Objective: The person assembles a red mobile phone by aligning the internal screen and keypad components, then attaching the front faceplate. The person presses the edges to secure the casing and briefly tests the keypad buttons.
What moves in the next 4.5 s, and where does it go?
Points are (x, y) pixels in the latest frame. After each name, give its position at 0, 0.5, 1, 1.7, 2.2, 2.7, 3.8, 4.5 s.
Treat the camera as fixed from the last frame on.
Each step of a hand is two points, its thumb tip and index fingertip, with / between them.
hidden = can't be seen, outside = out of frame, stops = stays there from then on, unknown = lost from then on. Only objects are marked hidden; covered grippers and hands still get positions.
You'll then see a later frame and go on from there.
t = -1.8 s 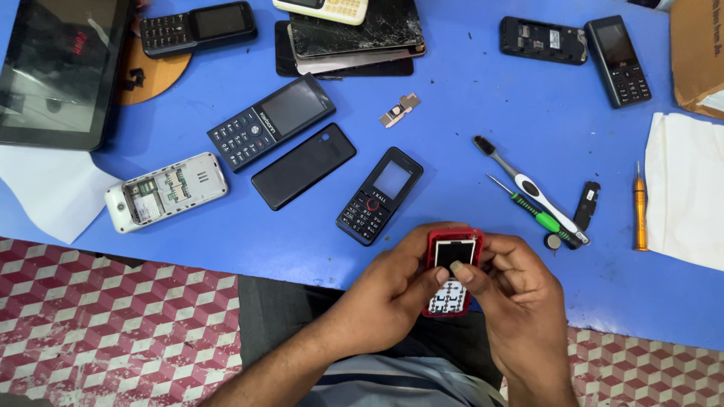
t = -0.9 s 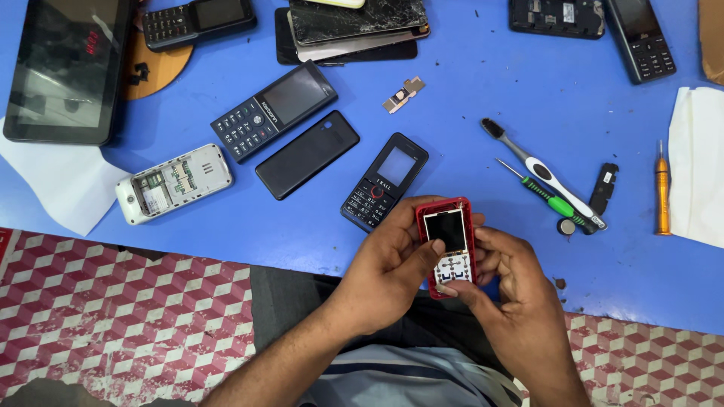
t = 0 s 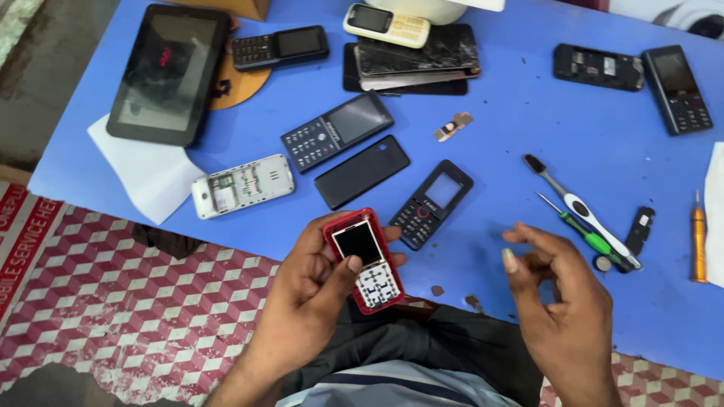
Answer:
red phone body: (364, 261) (338, 263) (341, 259) (345, 258) (346, 261) (349, 264) (402, 289) (438, 309)
black phone faceplate: (431, 205) (431, 205) (442, 213) (447, 210) (442, 210) (436, 206) (493, 273) (497, 298)
rubber phone keypad: (416, 223) (416, 223) (426, 234) (428, 229) (432, 227) (424, 230) (519, 284) (523, 306)
left hand: (357, 256)/(367, 219) (330, 256)/(340, 225) (334, 254)/(345, 222) (339, 252)/(350, 220) (337, 256)/(350, 224) (343, 260)/(355, 229) (397, 285)/(417, 244) (434, 312)/(451, 274)
right hand: (507, 261)/(519, 230) (424, 220)/(465, 157) (438, 219)/(477, 153) (444, 219)/(464, 181) (429, 256)/(442, 213) (424, 251)/(428, 218) (516, 288)/(522, 259) (511, 301)/(525, 278)

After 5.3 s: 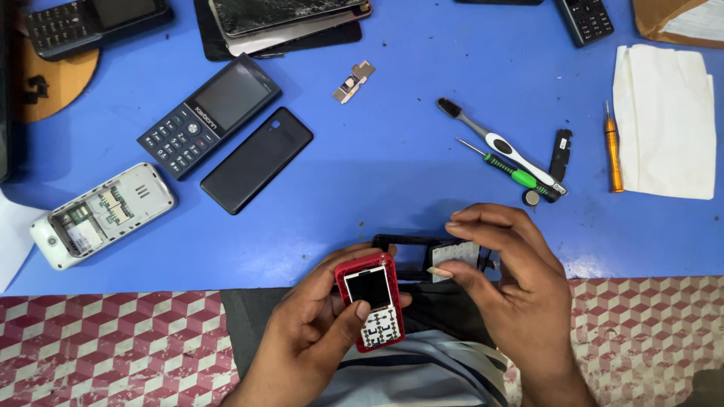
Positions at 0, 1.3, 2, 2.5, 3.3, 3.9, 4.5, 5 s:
black phone faceplate: (431, 258) (421, 247) (418, 246) (418, 246) (423, 245) stops
rubber phone keypad: (455, 260) (444, 247) (459, 257) (445, 250) (448, 243) stops
right hand: (443, 268)/(454, 232) (449, 246)/(445, 220) (475, 248)/(477, 232) (450, 237)/(457, 222) (441, 276)/(443, 244) (446, 271)/(445, 250) stops

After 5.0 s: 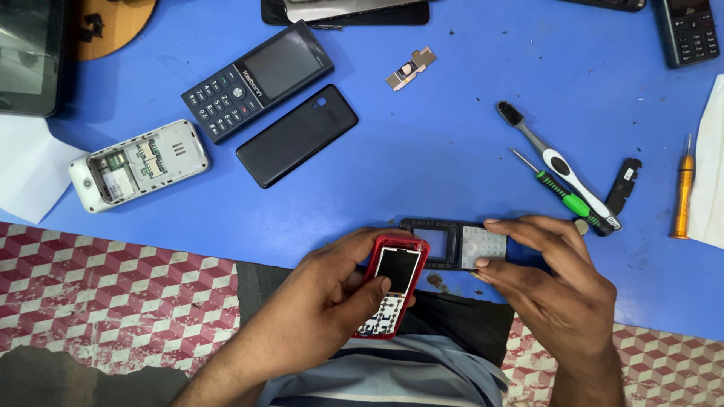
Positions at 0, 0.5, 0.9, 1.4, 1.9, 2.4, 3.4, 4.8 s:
red phone body: (393, 286) (392, 286) (391, 286) (392, 287) (391, 285) (387, 286) (393, 289) (406, 307)
black phone faceplate: (455, 245) (454, 245) (452, 246) (452, 247) (453, 245) (447, 244) (466, 260) (469, 291)
rubber phone keypad: (483, 248) (481, 249) (479, 248) (478, 250) (481, 248) (475, 246) (496, 266) (502, 302)
left hand: (385, 283)/(409, 250) (386, 284)/(406, 250) (386, 285)/(408, 249) (387, 285)/(410, 251) (385, 287)/(408, 251) (385, 284)/(406, 246) (386, 292)/(406, 250) (395, 315)/(415, 272)
right hand: (473, 276)/(481, 257) (471, 276)/(480, 258) (471, 276)/(478, 263) (471, 281)/(472, 259) (485, 291)/(497, 262) (493, 285)/(496, 265) (499, 309)/(523, 261) (520, 315)/(524, 304)

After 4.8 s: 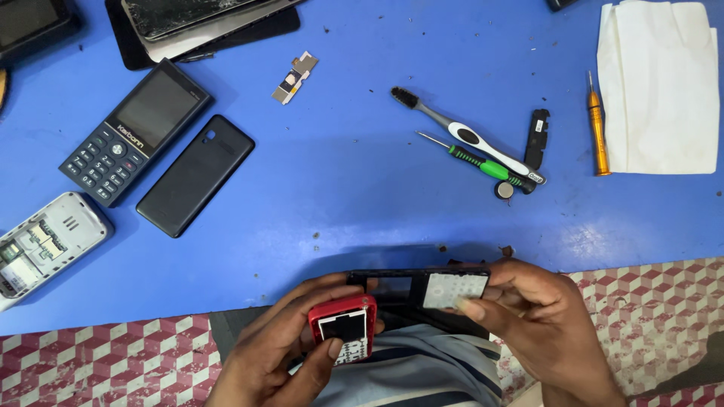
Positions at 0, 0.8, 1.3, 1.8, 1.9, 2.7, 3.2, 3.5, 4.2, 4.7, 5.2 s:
red phone body: (344, 330) (347, 338) (346, 332) (354, 338) (350, 332) (362, 335) (342, 344) (331, 326) (348, 307) (356, 306) (356, 302)
black phone faceplate: (420, 288) (421, 302) (418, 291) (422, 284) (420, 281) (430, 289) (421, 277) (506, 262) (412, 290) (396, 296) (379, 293)
rubber phone keypad: (454, 291) (453, 303) (451, 291) (453, 280) (451, 280) (461, 288) (445, 277) (438, 290) (422, 318) (406, 324) (392, 320)
left hand: (334, 342)/(348, 291) (342, 346)/(358, 298) (339, 341)/(349, 283) (346, 345)/(361, 297) (343, 341)/(355, 286) (352, 344)/(370, 294) (334, 342)/(357, 298) (322, 328)/(341, 276) (347, 310)/(356, 262) (352, 310)/(355, 256) (348, 309)/(351, 251)
right hand: (472, 299)/(474, 287) (477, 293)/(469, 275) (468, 306)/(459, 260) (476, 281)/(473, 247) (477, 285)/(471, 252) (445, 304)/(472, 239) (450, 305)/(440, 284) (514, 268)/(512, 257) (446, 308)/(443, 300) (418, 312)/(424, 286) (405, 303)/(408, 282)

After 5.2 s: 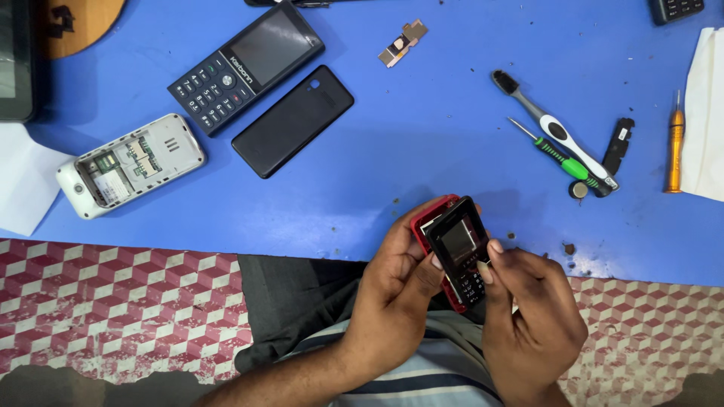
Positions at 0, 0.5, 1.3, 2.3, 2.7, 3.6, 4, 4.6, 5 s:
red phone body: (448, 253) (453, 252) (456, 256) (477, 271) (494, 279) (491, 286) (500, 278) (473, 260) (500, 296)
black phone faceplate: (462, 252) (468, 252) (460, 256) (474, 276) (489, 291) (484, 296) (494, 290) (475, 275) (501, 307)
rubber phone keypad: (473, 279) (482, 279) (476, 281) (495, 294) (511, 299) (513, 301) (514, 302) hidden hidden
left hand: (442, 257)/(447, 206) (442, 257)/(451, 208) (443, 258)/(453, 208) (470, 278)/(474, 224) (486, 290)/(498, 267) (485, 291)/(493, 272) (485, 291)/(494, 254) (485, 277)/(492, 249) (479, 307)/(510, 269)
right hand: (486, 265)/(498, 244) (452, 288)/(498, 244) (443, 286)/(493, 250) (499, 277)/(505, 250) (511, 296)/(520, 269) (494, 307)/(522, 278) (515, 301)/(528, 271) (495, 274)/(501, 256) (532, 323)/(548, 267)

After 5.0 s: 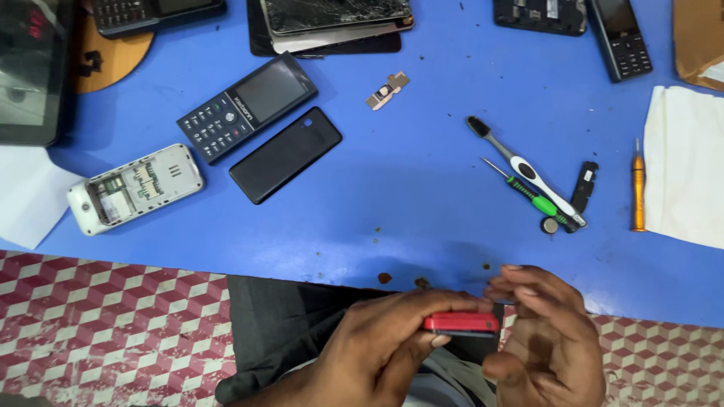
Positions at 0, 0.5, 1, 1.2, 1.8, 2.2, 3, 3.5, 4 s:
red phone body: (462, 324) (473, 341) (474, 339) (470, 340) (422, 294) (423, 296) (429, 292) (439, 295) (477, 273)
black phone faceplate: (463, 335) (474, 352) (473, 351) (469, 351) (423, 304) (419, 309) (427, 303) (439, 306) hidden
left hand: (444, 335)/(470, 299) (449, 343)/(468, 317) (441, 351)/(473, 313) (447, 348)/(467, 317) (408, 284)/(430, 262) (389, 291)/(412, 268) (400, 290)/(412, 271) (413, 296)/(415, 271) (465, 295)/(478, 257)
right hand: (491, 351)/(508, 299) (494, 349)/(493, 316) (491, 352)/(493, 320) (486, 351)/(489, 317) (452, 311)/(459, 282) (450, 326)/(464, 300) (458, 323)/(473, 290) (481, 306)/(487, 287) (499, 276)/(491, 251)

